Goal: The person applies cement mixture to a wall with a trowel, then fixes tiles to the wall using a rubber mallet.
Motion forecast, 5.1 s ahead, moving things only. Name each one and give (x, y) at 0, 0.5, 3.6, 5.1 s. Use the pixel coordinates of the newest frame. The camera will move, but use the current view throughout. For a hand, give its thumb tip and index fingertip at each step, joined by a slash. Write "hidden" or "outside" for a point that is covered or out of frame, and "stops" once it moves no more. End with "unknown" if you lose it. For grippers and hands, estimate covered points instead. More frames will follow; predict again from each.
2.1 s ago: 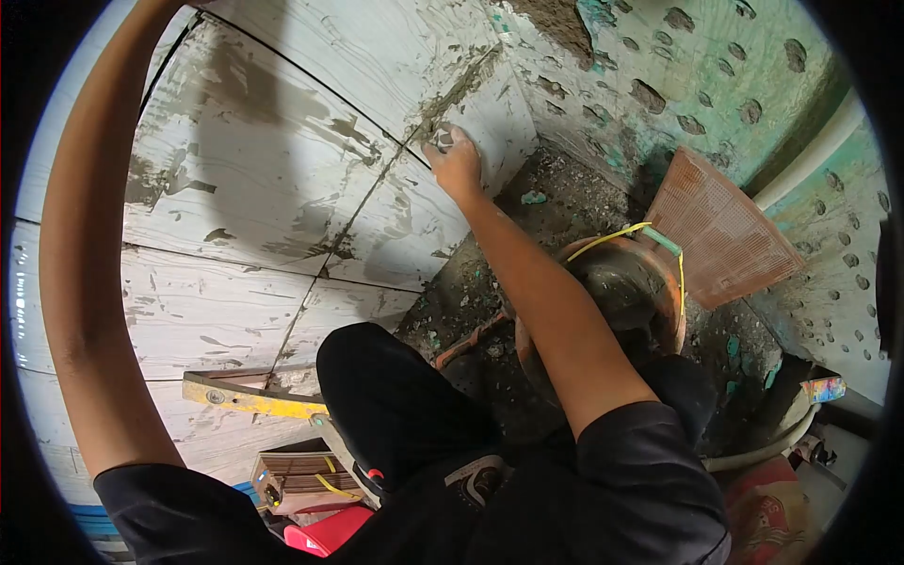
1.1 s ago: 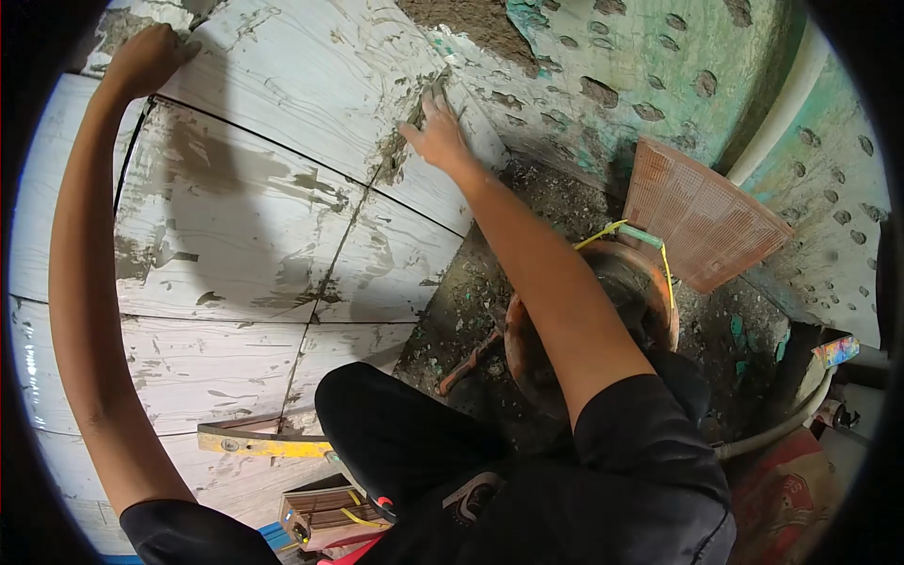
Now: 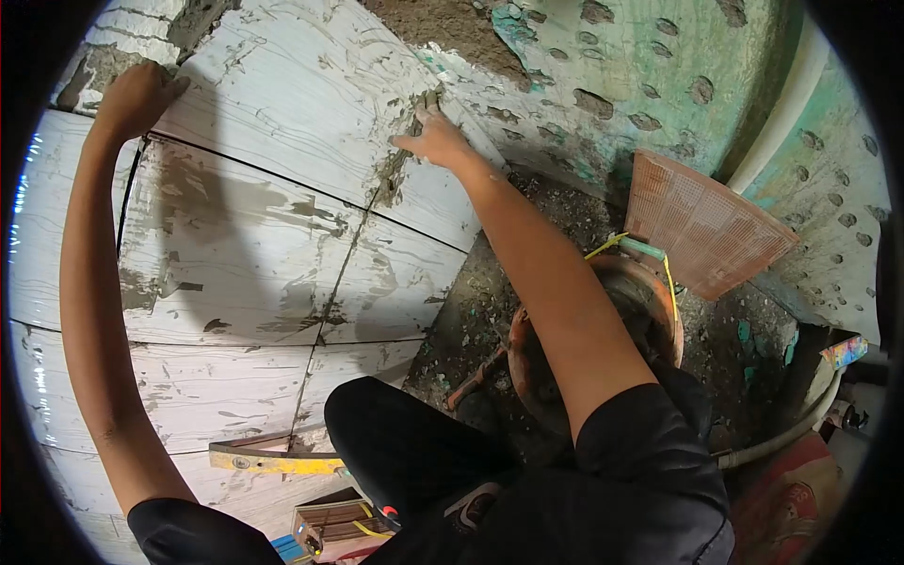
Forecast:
right hand: (393, 144)/(422, 104) (413, 149)/(429, 113) unknown

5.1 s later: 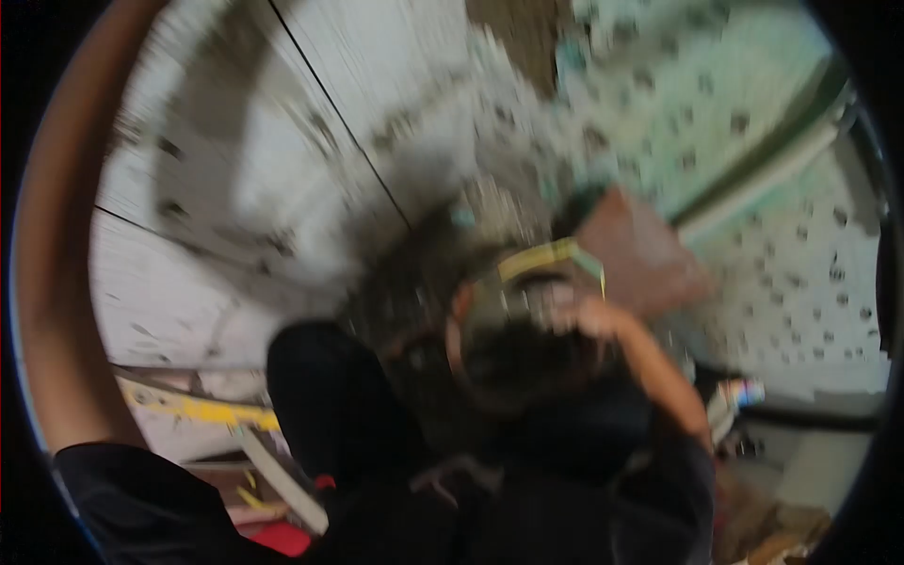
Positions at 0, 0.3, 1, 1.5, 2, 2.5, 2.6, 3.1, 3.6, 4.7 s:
cement-covered metal trowel: hidden (508, 354) (508, 354) (519, 386) (525, 371) (506, 393) (495, 386) (489, 370) (513, 368) (576, 411)

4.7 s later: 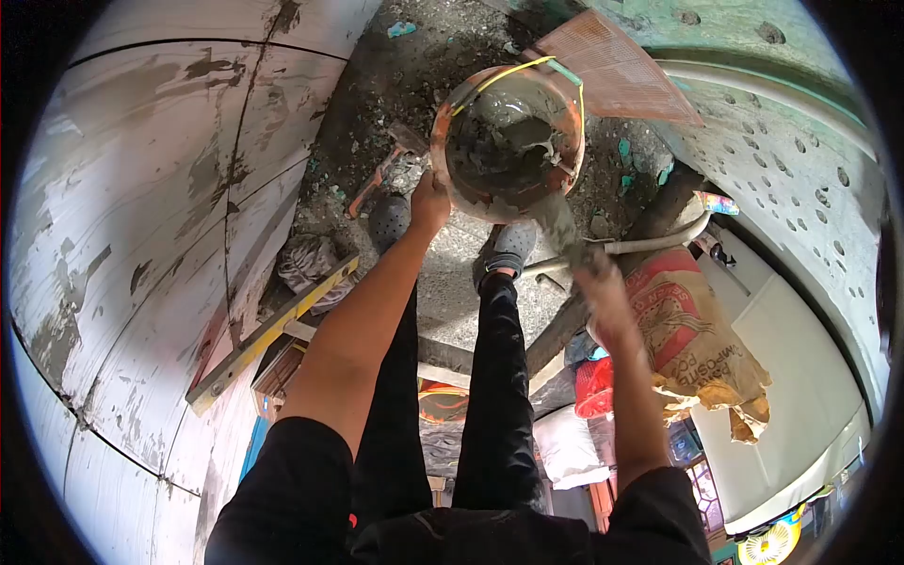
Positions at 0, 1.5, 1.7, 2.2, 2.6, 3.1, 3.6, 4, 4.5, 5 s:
cement-covered metal trowel: (562, 230) (507, 161) (504, 55) hidden hidden (555, 125) (515, 139) (510, 134) (484, 72) hidden
left hand: (441, 174)/(442, 177) (401, 152)/(400, 148) (272, 24)/(304, 17) unknown
right hand: (575, 264)/(574, 258) (564, 212)/(549, 192) (614, 151)/(576, 98) unknown

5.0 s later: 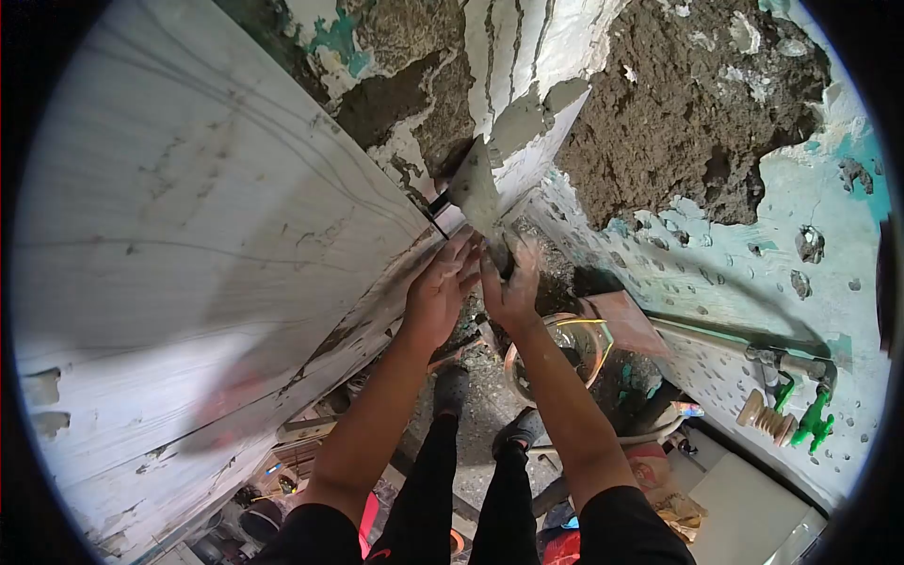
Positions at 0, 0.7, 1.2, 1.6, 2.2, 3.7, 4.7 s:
cement-covered metal trowel: (482, 202) (528, 243) (491, 222) (575, 224) (604, 214) (587, 137) (535, 229)
left hand: (455, 259)/(469, 230) (445, 246)/(463, 221) (444, 251)/(447, 235) (454, 253)/(468, 224) (447, 308)/(450, 288) (438, 377)/(441, 368) (441, 384)/(446, 378)
right hand: (490, 261)/(501, 234) (546, 319)/(556, 290) (532, 315)/(537, 284) (594, 316)/(606, 280) (625, 270)/(615, 245) (603, 213)/(614, 183) (621, 278)/(573, 270)

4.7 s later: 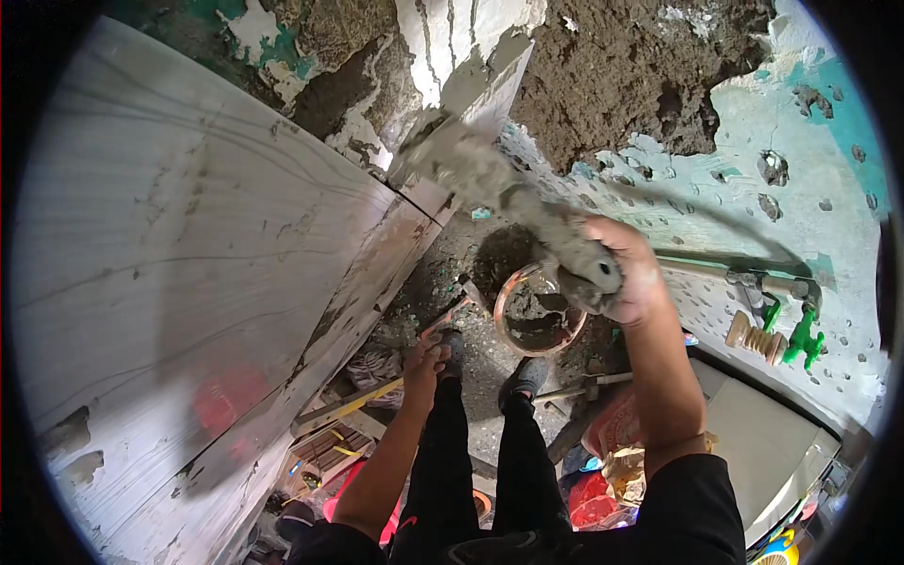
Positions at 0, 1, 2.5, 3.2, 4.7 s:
cement-covered metal trowel: (494, 184) (491, 143) (576, 103) (473, 161) (547, 83)
right hand: (583, 216)/(538, 216) (518, 200)/(502, 197) (586, 165)/(588, 137) (516, 231)/(494, 211) (560, 125)/(552, 108)

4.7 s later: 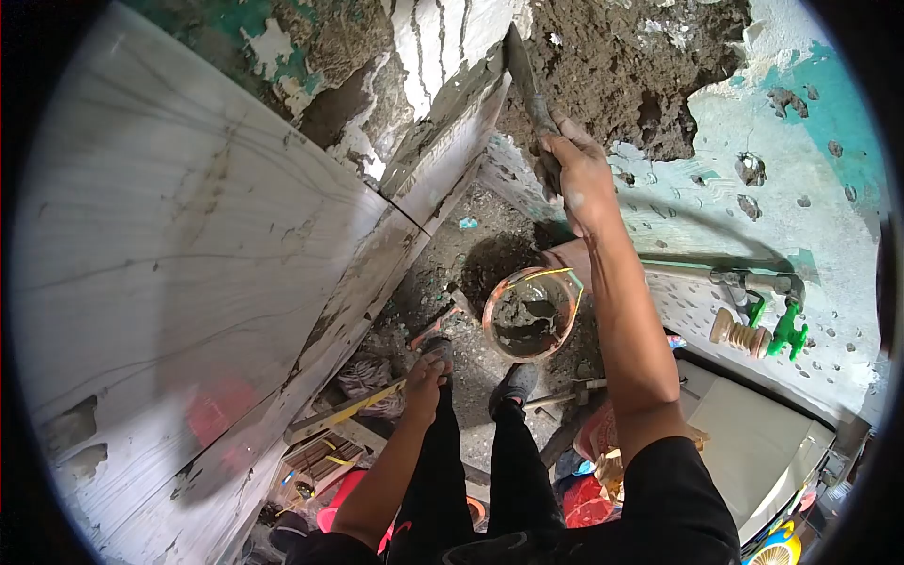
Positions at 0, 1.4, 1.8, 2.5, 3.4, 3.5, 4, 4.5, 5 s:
cement-covered metal trowel: (531, 96) (465, 178) (483, 142) (445, 201) (523, 320) (519, 307) (442, 190) (480, 182) (465, 162)
left hand: (438, 362)/(440, 352) (433, 364)/(434, 355) (443, 368)/(445, 356) (432, 365)/(434, 354) (426, 324)/(425, 312) (428, 320)/(425, 306) (424, 335)/(422, 322) stops
right hand: (544, 136)/(536, 119) (498, 248)/(501, 209) (507, 218)/(503, 188) (472, 283)/(477, 238) (520, 339)/(526, 331) (522, 333)/(527, 317) (496, 270)/(490, 235) (531, 270)/(527, 226) (538, 202)/(512, 182)

